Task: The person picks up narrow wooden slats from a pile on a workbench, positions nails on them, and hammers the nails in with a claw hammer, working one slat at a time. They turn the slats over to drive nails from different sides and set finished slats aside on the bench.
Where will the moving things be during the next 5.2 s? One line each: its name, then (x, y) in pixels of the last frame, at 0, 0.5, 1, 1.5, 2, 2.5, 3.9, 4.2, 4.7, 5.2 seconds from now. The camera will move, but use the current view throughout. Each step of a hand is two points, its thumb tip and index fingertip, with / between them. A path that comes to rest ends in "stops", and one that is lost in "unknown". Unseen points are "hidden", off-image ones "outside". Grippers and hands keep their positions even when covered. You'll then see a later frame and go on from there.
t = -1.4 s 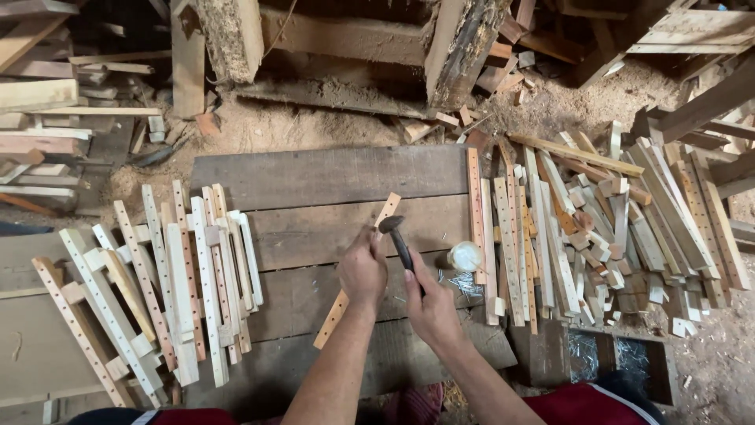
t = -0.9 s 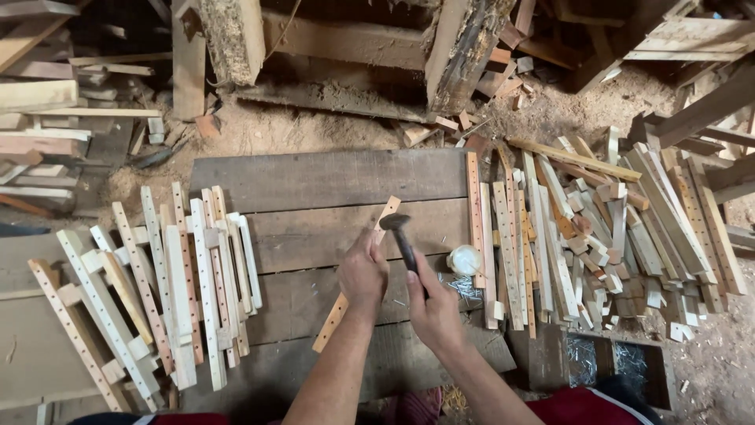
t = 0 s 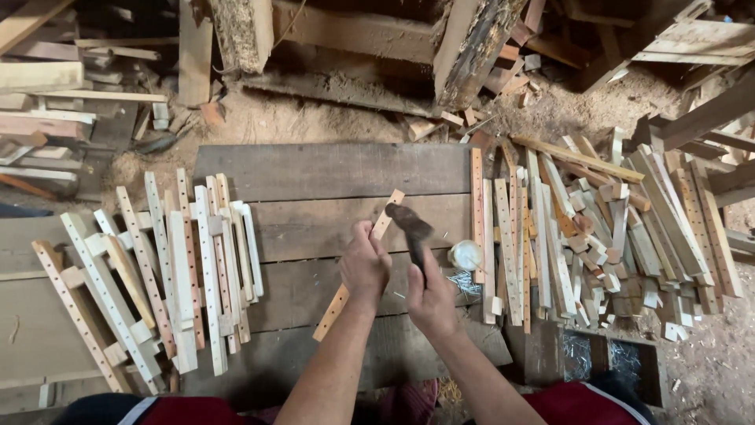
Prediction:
orange-tan wooden slat with holes: (357, 266) (358, 267) (355, 268) (341, 242) (344, 259) stops
dark metal hammer: (414, 242) (401, 237) (407, 240) (424, 274) stops
left hand: (372, 236)/(370, 231) (372, 238)/(369, 232) (370, 237)/(364, 230) (323, 231)/(316, 237) (386, 255)/(382, 245) (374, 248)/(369, 235) (375, 245)/(373, 225) (376, 245)/(372, 224) (375, 245)/(372, 225) (370, 237)/(369, 220)
right hand: (408, 268)/(413, 242) (402, 263)/(402, 241) (408, 266)/(402, 259) (415, 263)/(410, 268) (446, 261)/(446, 264) (448, 280)/(461, 276) (454, 294)/(458, 287) (433, 288)/(438, 287) (446, 287)/(449, 285) (426, 271)/(429, 256)

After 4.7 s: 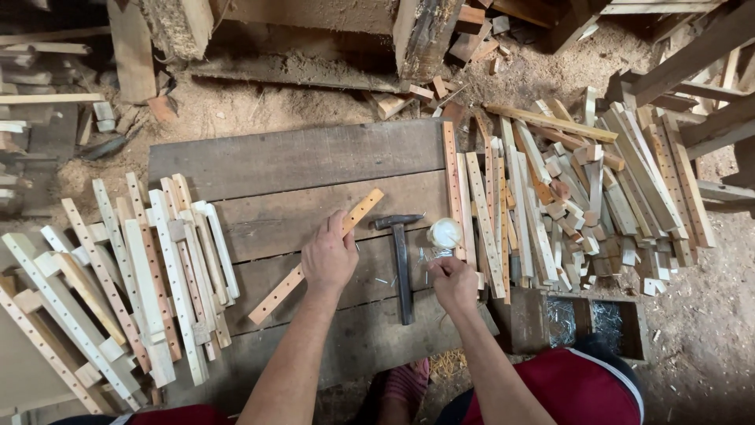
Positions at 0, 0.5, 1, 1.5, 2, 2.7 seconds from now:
dark metal hammer: (401, 261) (401, 261) (401, 261) (403, 260) (403, 237) (376, 243)
small steel nail: hidden hidden (359, 235) (344, 224) hidden hidden
left hand: (350, 235)/(345, 215) (342, 228)/(341, 209) (356, 232)/(356, 227) (342, 228)/(349, 223) stops
right hand: (427, 270)/(430, 268) (403, 257)/(406, 241) (364, 231)/(361, 231) (394, 284)/(415, 276) (401, 263)/(396, 253) (386, 268)/(382, 272)

